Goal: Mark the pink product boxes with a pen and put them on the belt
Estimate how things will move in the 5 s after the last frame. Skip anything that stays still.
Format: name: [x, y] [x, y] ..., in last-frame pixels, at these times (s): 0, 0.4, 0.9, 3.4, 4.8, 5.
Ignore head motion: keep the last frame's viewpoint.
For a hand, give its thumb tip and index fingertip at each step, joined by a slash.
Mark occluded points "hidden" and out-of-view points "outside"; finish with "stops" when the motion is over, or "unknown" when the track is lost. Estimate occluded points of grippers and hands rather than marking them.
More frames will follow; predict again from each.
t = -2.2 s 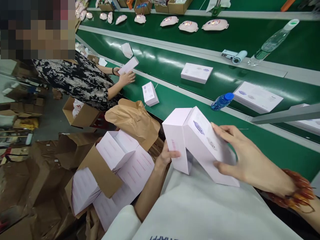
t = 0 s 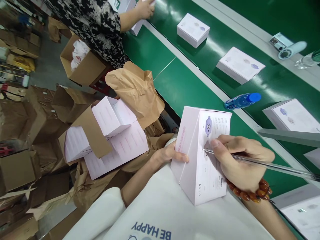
clear ballpoint pen: [260, 163] [261, 163] [243, 157] [257, 152] stops
pink product box: [201, 154] [202, 153] [202, 133] [161, 64] stops
pink product box: [113, 116] [113, 116] [113, 116] [169, 134] [186, 131] [186, 130]
left hand: [188, 161]/[200, 147] [187, 161]/[200, 146] [183, 135]/[191, 123] unknown
right hand: [209, 141]/[228, 166] [207, 140]/[229, 165] [227, 133]/[217, 141] [187, 126]/[181, 128] [184, 142]/[192, 126] [178, 142]/[193, 124]

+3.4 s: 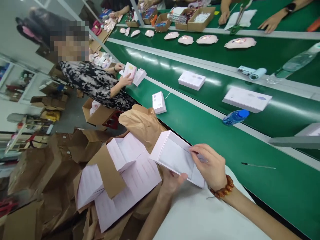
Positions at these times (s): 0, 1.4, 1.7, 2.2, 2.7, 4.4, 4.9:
clear ballpoint pen: [258, 166] [258, 166] [258, 166] [258, 166] [258, 166] hidden [283, 182]
pink product box: [178, 159] [191, 155] [191, 154] [191, 152] [195, 146] [214, 168] [218, 169]
right hand: [193, 150]/[188, 152] [194, 165]/[197, 148] [189, 166]/[198, 147] [194, 171]/[200, 150] [211, 164]/[219, 141] unknown

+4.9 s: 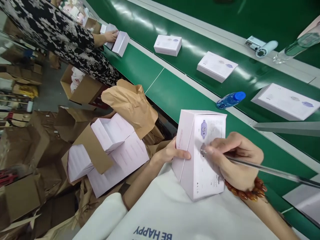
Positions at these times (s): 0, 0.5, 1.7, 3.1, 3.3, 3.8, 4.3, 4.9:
clear ballpoint pen: [262, 169] [258, 168] [223, 150] [234, 134] stops
pink product box: [200, 153] [200, 153] [191, 133] [151, 82] stops
pink product box: [112, 132] [112, 132] [112, 132] [112, 127] [145, 122] [170, 134] [179, 133] [180, 132]
left hand: [191, 157]/[198, 143] [191, 159]/[198, 143] [177, 127]/[183, 121] [113, 137]/[104, 133] [143, 133]/[135, 130] [183, 157]/[175, 132] [194, 159]/[186, 132] [195, 161]/[190, 134]
right hand: [205, 149]/[220, 162] [203, 144]/[222, 169] [202, 140]/[202, 136] [215, 117]/[218, 117] [173, 121]/[173, 114] [189, 126]/[184, 127] [199, 127]/[196, 128] [202, 126]/[197, 128]

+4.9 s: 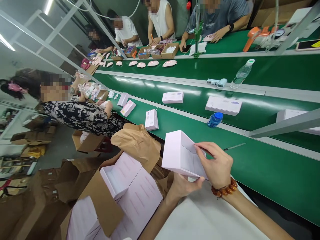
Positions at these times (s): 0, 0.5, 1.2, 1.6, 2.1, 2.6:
right hand: [198, 145]/[195, 148] [196, 147]/[196, 146] [190, 152]/[192, 146] [188, 159]/[190, 145] [184, 165]/[193, 147] [188, 168]/[194, 150]

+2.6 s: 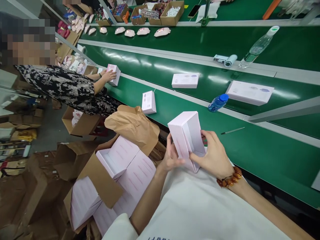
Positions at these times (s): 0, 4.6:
clear ballpoint pen: [233, 131] [263, 158]
pink product box: [186, 139] [211, 160]
left hand: [186, 161]/[176, 135] [196, 169]/[202, 155]
right hand: [188, 151]/[195, 133] [205, 147]/[228, 166]

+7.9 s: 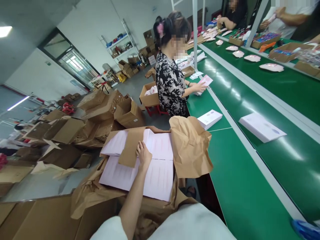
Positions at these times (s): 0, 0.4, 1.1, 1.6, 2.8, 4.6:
pink product box: [149, 143] [153, 149] [243, 220] [266, 220] outside hidden
left hand: [147, 153]/[143, 142] [146, 157]/[145, 141] [232, 232]/[214, 185] unknown

